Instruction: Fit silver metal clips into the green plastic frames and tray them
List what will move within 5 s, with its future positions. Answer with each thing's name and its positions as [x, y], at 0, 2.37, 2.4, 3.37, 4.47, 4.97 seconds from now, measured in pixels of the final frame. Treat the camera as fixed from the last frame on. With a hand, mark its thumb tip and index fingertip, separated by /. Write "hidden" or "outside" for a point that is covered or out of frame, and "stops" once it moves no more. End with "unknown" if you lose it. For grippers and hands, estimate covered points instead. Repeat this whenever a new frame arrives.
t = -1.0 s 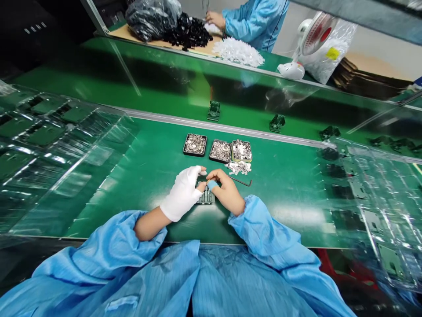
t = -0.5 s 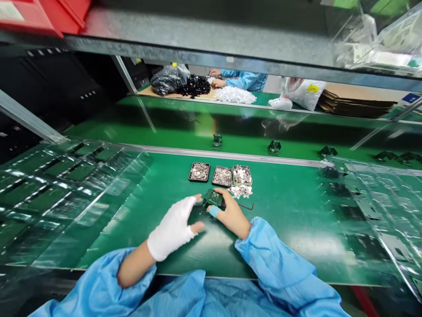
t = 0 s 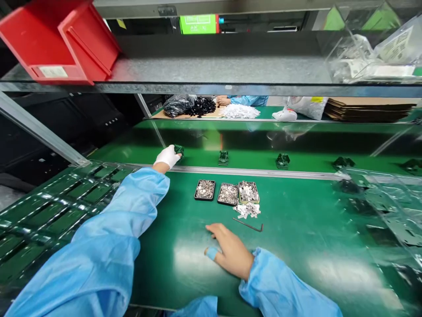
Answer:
green plastic frame: [179, 151] [181, 159] stops
green plastic frame: hidden [145, 243] [145, 243] [214, 234] [213, 238] [211, 232]
right hand: [208, 250]/[205, 227] [207, 255]/[201, 231] [205, 259]/[200, 230] [218, 236]/[217, 218] [213, 241]/[212, 236] [214, 238]/[216, 231]

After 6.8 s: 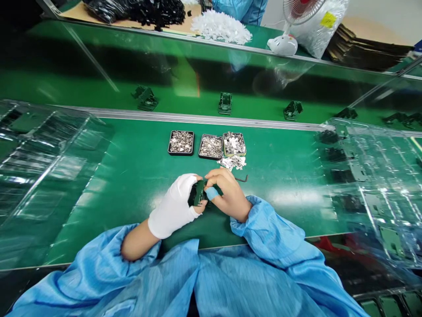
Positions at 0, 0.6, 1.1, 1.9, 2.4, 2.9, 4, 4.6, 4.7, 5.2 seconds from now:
green plastic frame: [198, 193] [199, 193] [197, 193] [198, 194] [189, 196] [189, 196] [191, 192] [196, 203] [197, 202] [205, 185]
dark L-shaped metal tool: [241, 180] [241, 180] [241, 180] [241, 180] [241, 180] [241, 180] [241, 180] [241, 180] [241, 180] [222, 170]
left hand: [205, 198]/[202, 182] [204, 199]/[203, 183] [199, 188]/[203, 180] [197, 192]/[194, 172] [184, 179]/[183, 165] [192, 186]/[192, 190] [199, 196]/[196, 179] [193, 188]/[193, 191] [193, 188]/[194, 192] [196, 188]/[193, 170]
right hand: [210, 188]/[207, 190] [210, 187]/[207, 190] [207, 189]/[205, 189] [218, 155]/[213, 156] [217, 144]/[212, 146] [195, 188]/[192, 185] [206, 184]/[202, 187] [207, 191]/[198, 190] [206, 192]/[197, 191] [219, 176]/[214, 176]

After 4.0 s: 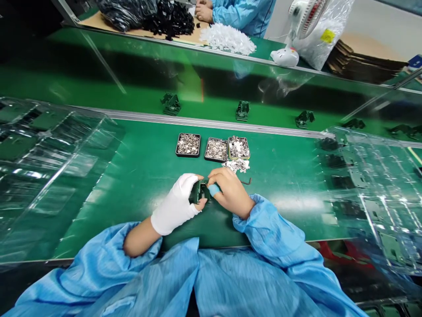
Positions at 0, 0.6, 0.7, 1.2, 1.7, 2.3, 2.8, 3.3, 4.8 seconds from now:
green plastic frame: [199, 192] [203, 202] [204, 202] [212, 185] [201, 191] [201, 190] [201, 190] [202, 190] [200, 196]
dark L-shaped metal tool: [245, 182] [245, 182] [245, 182] [229, 174] [217, 182] [213, 183] [213, 184] [214, 184] [238, 179]
left hand: [205, 196]/[203, 180] [199, 188]/[199, 192] [199, 189]/[199, 192] [202, 189]/[199, 171] [197, 200]/[194, 182] [197, 202]/[195, 183] [197, 201]/[196, 182] [197, 200]/[195, 181] [197, 188]/[196, 187]
right hand: [212, 185]/[208, 188] [212, 193]/[203, 191] [211, 193]/[203, 192] [224, 178]/[219, 178] [226, 183]/[220, 183] [221, 192]/[214, 191] [219, 195]/[215, 195] [220, 194]/[215, 195] [208, 187]/[202, 189]

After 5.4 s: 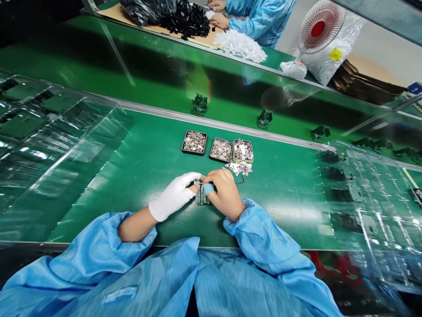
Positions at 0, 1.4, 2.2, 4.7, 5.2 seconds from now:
green plastic frame: [203, 194] [204, 195] [174, 112] [140, 91] [140, 91]
green plastic frame: hidden hidden hidden [137, 195] [208, 200]
left hand: [200, 185]/[205, 181] [197, 177]/[195, 164] [175, 115]/[173, 104] [135, 212]/[136, 172] [187, 148]/[186, 152]
right hand: [208, 184]/[203, 184] [213, 180]/[211, 174] [211, 187]/[209, 172] [201, 208]/[198, 183] [206, 208]/[195, 184]

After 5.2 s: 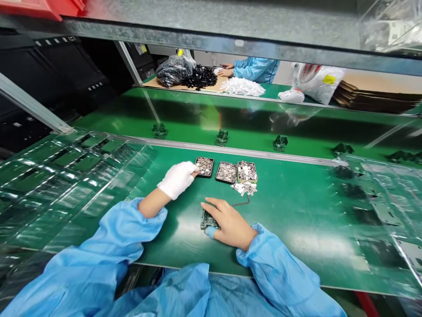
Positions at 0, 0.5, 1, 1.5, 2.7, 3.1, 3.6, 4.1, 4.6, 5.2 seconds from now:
green plastic frame: [210, 217] [212, 213] [215, 214] [215, 214] [210, 211] [211, 212] [209, 211] [210, 213] [210, 211] [209, 208]
left hand: [196, 172]/[195, 176] [199, 165]/[197, 169] [220, 198]/[215, 204] [216, 205]/[213, 209] [216, 222]/[214, 203] [216, 223]/[214, 204] [214, 223]/[215, 205] [211, 210]/[215, 204] [215, 215]/[211, 200] [198, 192]/[200, 187]
right hand: [211, 229]/[201, 204] [211, 224]/[205, 201] [222, 204]/[220, 201] [222, 209]/[220, 209] [219, 211]/[217, 213] [220, 211]/[217, 212] [220, 210]/[217, 212] [218, 212]/[215, 212] [225, 194]/[222, 193] [232, 172]/[229, 174]

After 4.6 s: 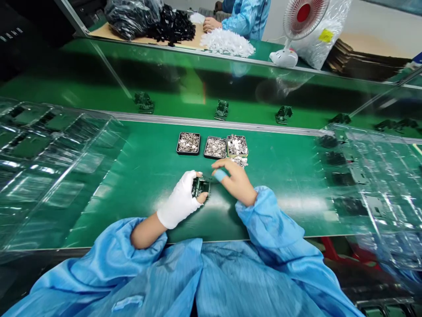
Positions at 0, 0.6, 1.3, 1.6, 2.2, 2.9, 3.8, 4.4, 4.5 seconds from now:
left hand: [206, 191]/[202, 177] [185, 169]/[187, 165] [192, 165]/[195, 166] [192, 166]/[195, 167] [190, 166]/[194, 168] [196, 177]/[194, 183] [201, 193]/[196, 176] [202, 191]/[203, 180] [199, 185]/[200, 187]
right hand: [216, 170]/[212, 169] [221, 147]/[218, 149] [224, 146]/[220, 148] [225, 149]/[221, 149] [222, 145]/[217, 146] [196, 177]/[199, 177] [207, 182]/[205, 184] [210, 183]/[204, 184] [211, 186]/[203, 185]

